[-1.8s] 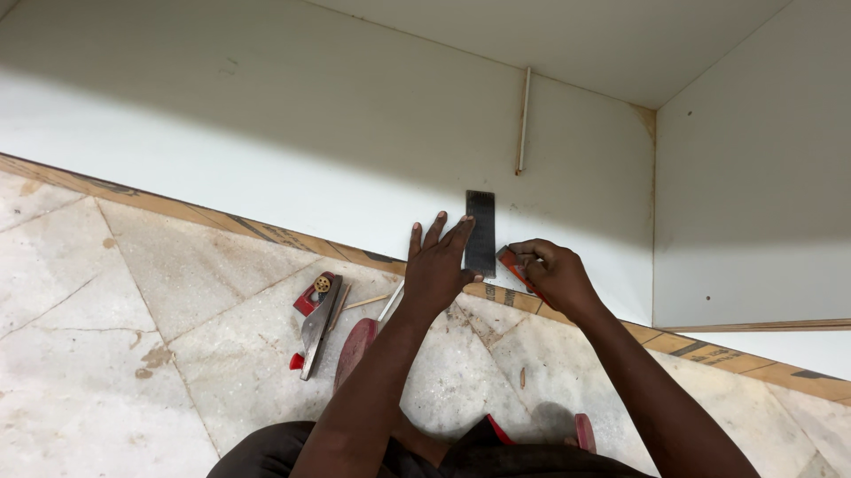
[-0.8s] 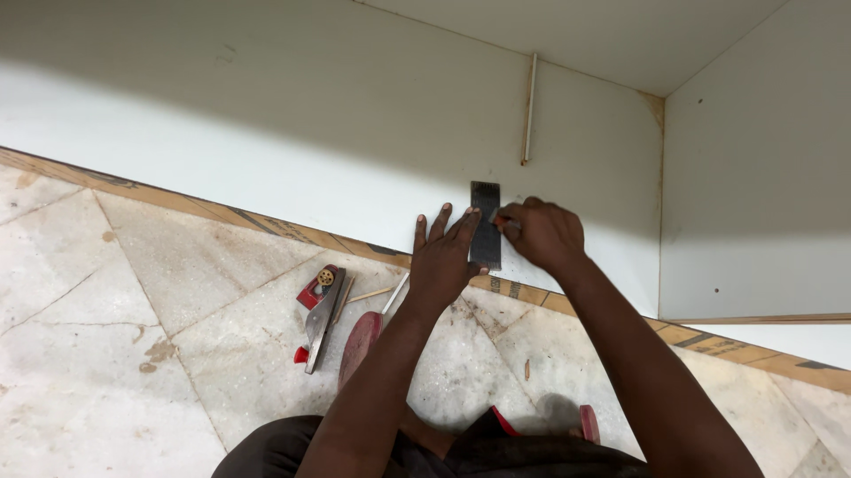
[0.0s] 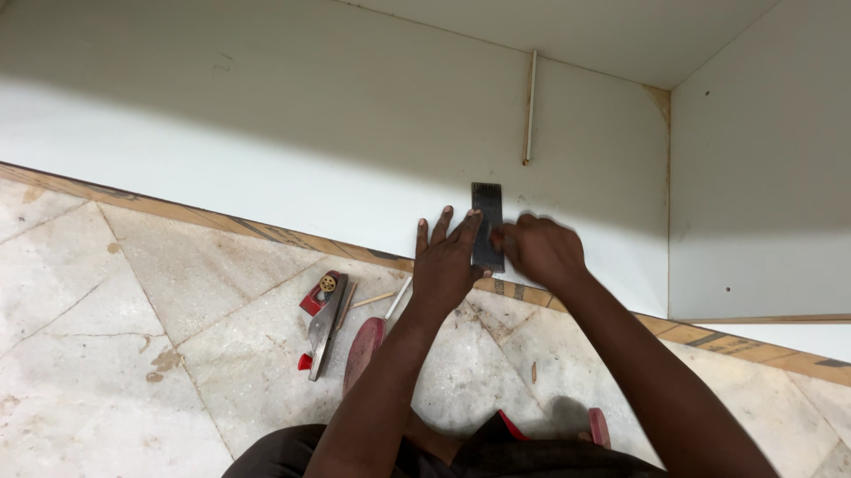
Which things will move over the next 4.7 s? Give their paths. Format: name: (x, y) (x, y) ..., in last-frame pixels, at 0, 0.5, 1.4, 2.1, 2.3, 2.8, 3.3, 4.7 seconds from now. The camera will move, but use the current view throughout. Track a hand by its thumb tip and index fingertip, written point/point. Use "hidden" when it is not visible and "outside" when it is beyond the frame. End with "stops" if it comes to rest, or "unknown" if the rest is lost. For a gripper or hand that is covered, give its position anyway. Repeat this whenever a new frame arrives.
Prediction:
orange plane blade: (500, 238) (500, 242) (498, 256) (506, 213) (498, 254) (499, 254) (503, 252) (516, 256)
right hand: (500, 244)/(501, 238) (498, 247)/(497, 232) (499, 265)/(499, 257) (504, 216)/(506, 208) (500, 261)/(499, 250) (497, 264)/(501, 255) (499, 262)/(502, 252) (515, 249)/(511, 240)

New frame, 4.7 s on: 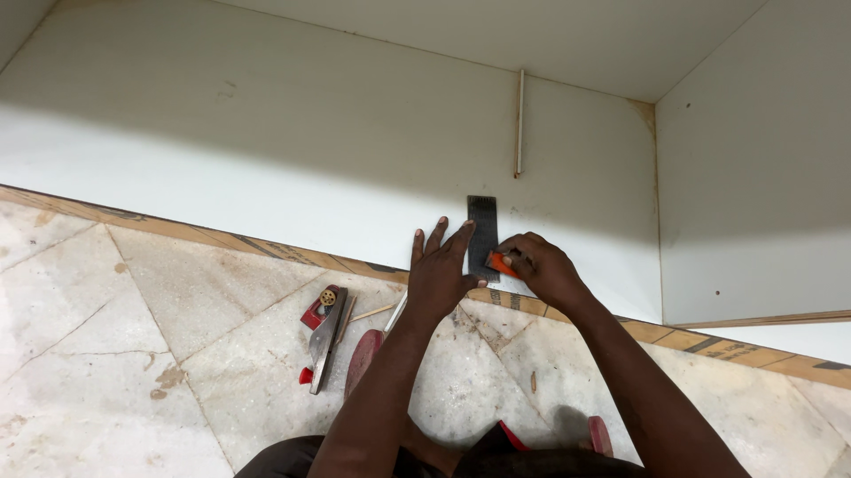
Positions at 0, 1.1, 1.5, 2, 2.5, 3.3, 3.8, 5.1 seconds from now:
orange plane blade: (505, 266) (510, 246) (507, 217) (525, 240) (527, 259) (522, 218) (521, 262) (505, 249)
right hand: (504, 259)/(500, 250) (525, 268)/(500, 235) (513, 241)/(500, 206) (526, 265)/(504, 228) (529, 283)/(504, 248) (515, 241)/(500, 207) (537, 283)/(521, 247) (504, 255)/(508, 250)

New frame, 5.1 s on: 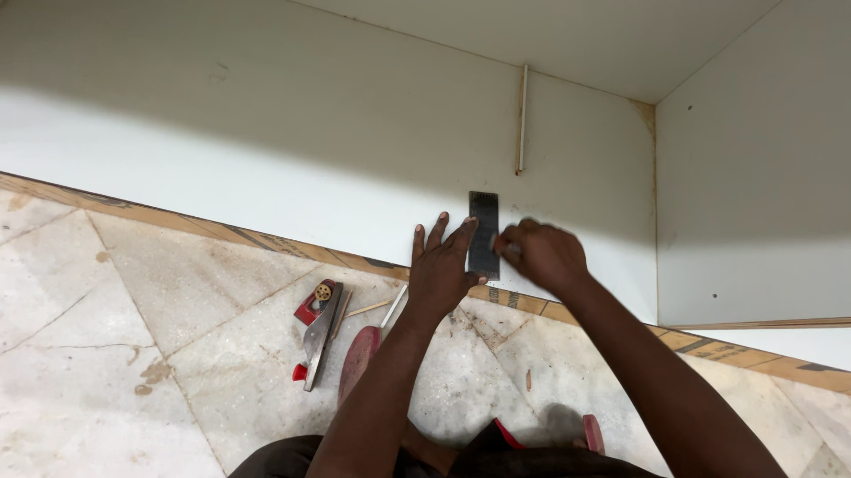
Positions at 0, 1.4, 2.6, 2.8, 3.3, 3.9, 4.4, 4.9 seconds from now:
orange plane blade: (503, 244) (502, 263) (530, 253) (536, 266) (509, 256) (516, 225) stops
right hand: (501, 251)/(505, 246) (501, 271)/(506, 265) (520, 260)/(525, 255) (522, 254)/(522, 260) (519, 272)/(504, 248) (533, 243)/(511, 213) (528, 237)/(506, 211) (524, 237)/(504, 210)

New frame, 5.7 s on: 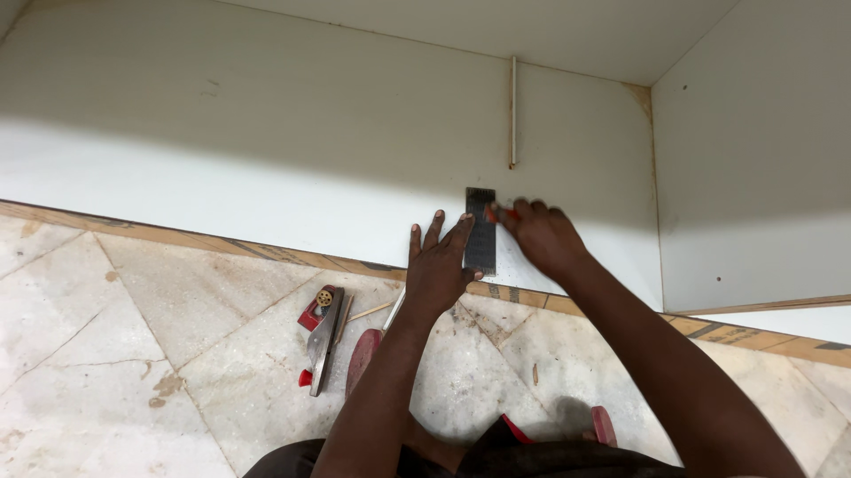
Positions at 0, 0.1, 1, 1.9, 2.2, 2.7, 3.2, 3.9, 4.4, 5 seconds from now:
orange plane blade: (511, 215) (504, 204) (508, 208) (547, 346) (575, 432) outside outside outside outside outside
left hand: (480, 276)/(468, 218) (479, 275)/(467, 218) (479, 274)/(467, 216) (528, 350)/(534, 322) (581, 425)/(581, 399) outside outside outside outside outside
right hand: (525, 229)/(500, 202) (520, 217)/(494, 194) (523, 218)/(497, 196) (567, 340)/(543, 319) (586, 408)/(559, 398) outside outside outside/(531, 450) outside/(521, 461) outside/(517, 467)

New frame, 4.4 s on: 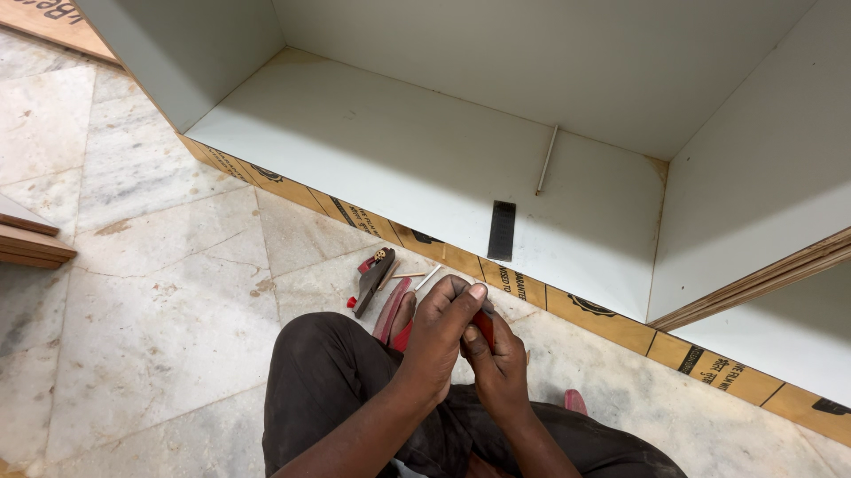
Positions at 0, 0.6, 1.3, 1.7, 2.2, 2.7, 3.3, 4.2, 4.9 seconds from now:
orange plane blade: (483, 329) (483, 331) (486, 329) (483, 331) (474, 337) (484, 330) (517, 307) (508, 314) (547, 323)
black hand plane with red knob: (372, 283) (372, 283) (372, 283) (372, 283) (372, 283) (372, 283) (369, 281) (366, 280) (500, 274)
left hand: (473, 290)/(481, 303) (482, 299)/(473, 307) (474, 303)/(479, 309) (469, 302)/(474, 312) (493, 315)/(480, 310) (469, 298)/(476, 308) (398, 246)/(387, 236) (378, 269)/(375, 267) (487, 267)/(498, 250)
right hand: (470, 329)/(457, 311) (467, 329)/(456, 322) (475, 328)/(460, 332) (472, 331)/(459, 333) (469, 334)/(455, 340) (475, 329)/(459, 334) (508, 298)/(499, 295) (492, 305)/(487, 302) (518, 313)/(534, 306)

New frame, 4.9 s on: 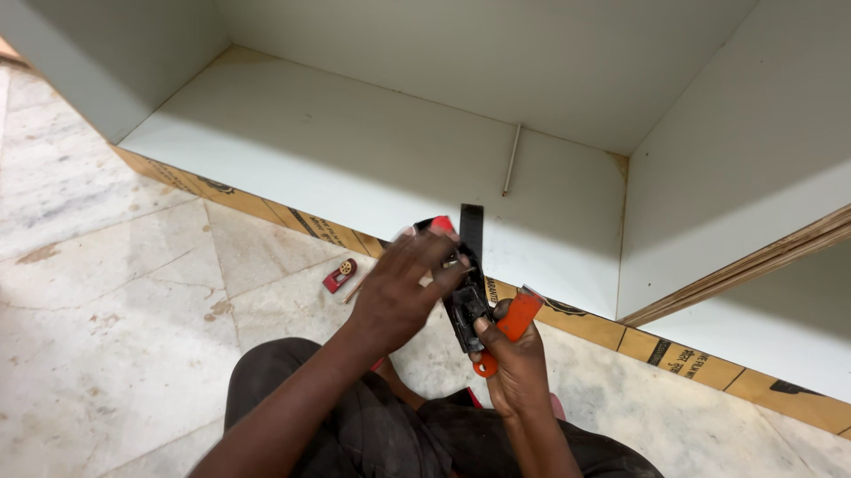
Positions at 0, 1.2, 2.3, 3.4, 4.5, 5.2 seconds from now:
orange plane blade: (509, 331) (479, 322) (452, 310) (444, 303) (445, 300) (433, 299)
black hand plane with red knob: (459, 287) (420, 249) (414, 256) (420, 256) (425, 261) (413, 259)
left hand: (445, 279)/(455, 261) (398, 258)/(432, 246) (402, 261)/(422, 261) (407, 267)/(426, 260) (411, 269)/(433, 269) (400, 267)/(421, 264)
right hand: (480, 322)/(496, 313) (479, 298)/(472, 294) (444, 325)/(460, 286) (435, 315)/(444, 298) (441, 314)/(446, 296) (425, 339)/(427, 300)

